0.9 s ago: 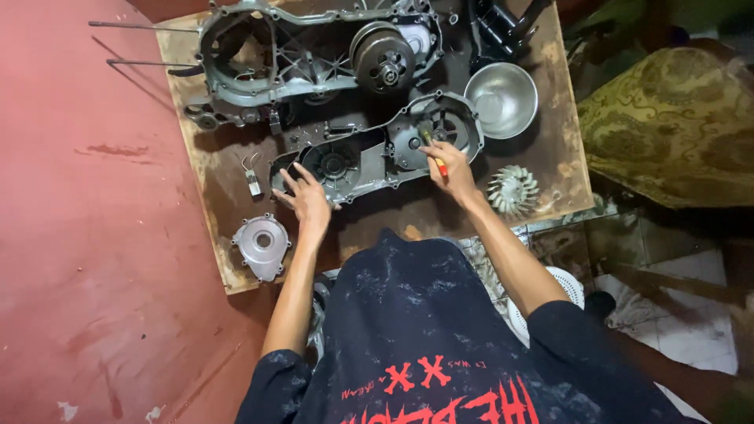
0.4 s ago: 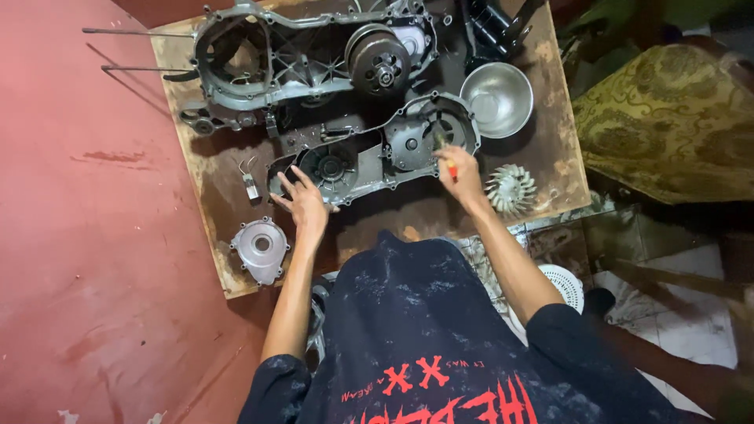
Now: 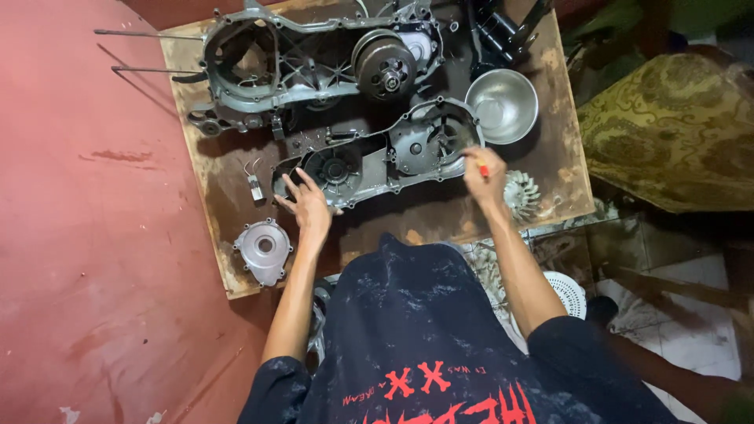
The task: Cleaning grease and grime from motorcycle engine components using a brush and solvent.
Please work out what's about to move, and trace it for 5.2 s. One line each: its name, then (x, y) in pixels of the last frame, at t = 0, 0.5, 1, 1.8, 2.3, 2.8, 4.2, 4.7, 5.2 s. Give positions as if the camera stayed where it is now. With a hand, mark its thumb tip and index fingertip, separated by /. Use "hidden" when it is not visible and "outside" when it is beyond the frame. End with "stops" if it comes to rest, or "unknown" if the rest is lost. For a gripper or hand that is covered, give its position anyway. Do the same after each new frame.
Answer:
small brush with red and yellow handle: (474, 161) (455, 167) (454, 158) (475, 155) (474, 158) (458, 161) (464, 162) (464, 165) (457, 159)
left hand: (340, 209)/(296, 172) (341, 207)/(297, 168) (346, 210)/(296, 170) (340, 210)/(295, 172) (341, 213)/(296, 173) (336, 208)/(295, 171) (313, 197)/(294, 170) (320, 198)/(296, 170) (339, 208)/(298, 171)

